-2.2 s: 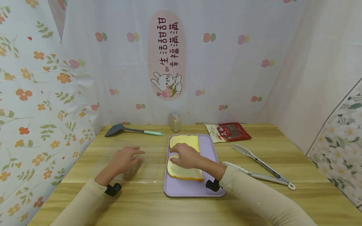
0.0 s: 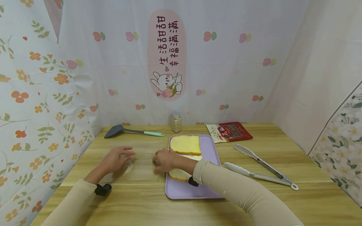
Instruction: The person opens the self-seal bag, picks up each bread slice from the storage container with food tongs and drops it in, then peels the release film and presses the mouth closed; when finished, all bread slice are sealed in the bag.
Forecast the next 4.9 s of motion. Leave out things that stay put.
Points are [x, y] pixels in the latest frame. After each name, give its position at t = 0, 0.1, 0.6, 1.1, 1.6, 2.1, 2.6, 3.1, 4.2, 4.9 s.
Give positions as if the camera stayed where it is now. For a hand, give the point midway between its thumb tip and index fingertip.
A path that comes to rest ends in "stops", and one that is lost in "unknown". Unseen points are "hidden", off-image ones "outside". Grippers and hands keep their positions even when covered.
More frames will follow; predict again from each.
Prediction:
right hand: [155, 168] [154, 169] [155, 168] [153, 167] [152, 163] [152, 163] [155, 166] [169, 162] [212, 163] [237, 161]

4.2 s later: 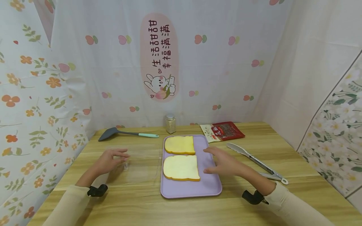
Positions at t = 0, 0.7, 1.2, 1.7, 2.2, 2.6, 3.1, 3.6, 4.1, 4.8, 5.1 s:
metal food tongs with white tips: [253, 163] [253, 163] [253, 163] [252, 166] [252, 165] [243, 158] [228, 161] [220, 163] [217, 163] stops
right hand: [205, 161] [230, 159] [241, 160] [245, 162] [244, 162] [236, 157] [219, 162] [212, 164] stops

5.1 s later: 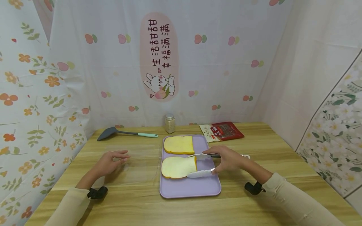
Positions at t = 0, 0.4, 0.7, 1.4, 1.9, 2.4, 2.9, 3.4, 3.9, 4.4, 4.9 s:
metal food tongs with white tips: [216, 163] [215, 161] [210, 159] [192, 157] [184, 157] [177, 158] [170, 158] [167, 158] stops
pale cream bread slice: [179, 167] [176, 164] [171, 162] [154, 161] [147, 162] [140, 163] [134, 164] stops
right hand: [208, 164] [207, 161] [202, 159] [185, 157] [177, 158] [170, 159] [164, 160] [160, 162] stops

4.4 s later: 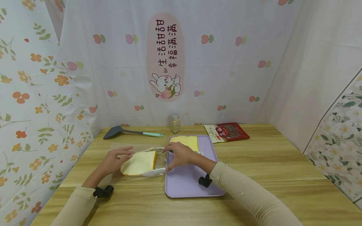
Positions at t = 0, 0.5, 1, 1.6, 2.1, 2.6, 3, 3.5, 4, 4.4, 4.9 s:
metal food tongs with white tips: [171, 159] [171, 159] [172, 159] [185, 161] [200, 160] [212, 154] [218, 148] [218, 147] [217, 145] [214, 143] [212, 143]
right hand: [166, 163] [165, 162] [168, 163] [178, 163] [194, 161] [206, 155] [213, 149] [213, 147] [212, 145] [209, 143] [207, 144]

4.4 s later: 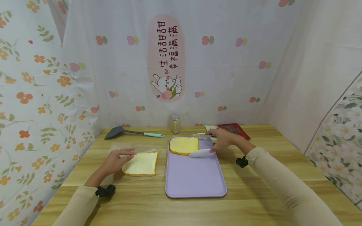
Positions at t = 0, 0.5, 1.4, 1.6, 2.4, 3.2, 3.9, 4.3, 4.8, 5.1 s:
metal food tongs with white tips: [214, 144] [213, 144] [215, 145] [216, 147] [207, 156] [190, 157] [181, 158] [178, 157] [172, 157] [172, 158]
yellow bread slice: [184, 146] [183, 146] [184, 146] [183, 148] [172, 159] [154, 160] [148, 160] [144, 161] [141, 161] [140, 161]
right hand: [209, 144] [208, 145] [213, 146] [214, 148] [206, 157] [188, 158] [180, 160] [176, 160] [171, 160] [170, 160]

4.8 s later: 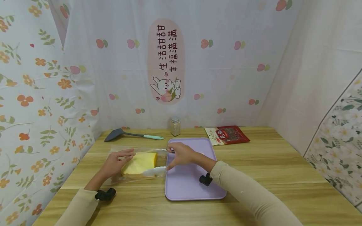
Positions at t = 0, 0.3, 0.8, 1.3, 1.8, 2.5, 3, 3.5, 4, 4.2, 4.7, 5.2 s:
metal food tongs with white tips: [172, 159] [171, 160] [171, 161] [171, 162] [174, 163] [178, 165] [182, 165] [184, 163] [189, 163] [195, 162] [216, 161] [235, 159]
right hand: [171, 162] [170, 162] [169, 164] [169, 166] [171, 167] [175, 169] [179, 169] [180, 167] [186, 166] [192, 166] [213, 165] [230, 161]

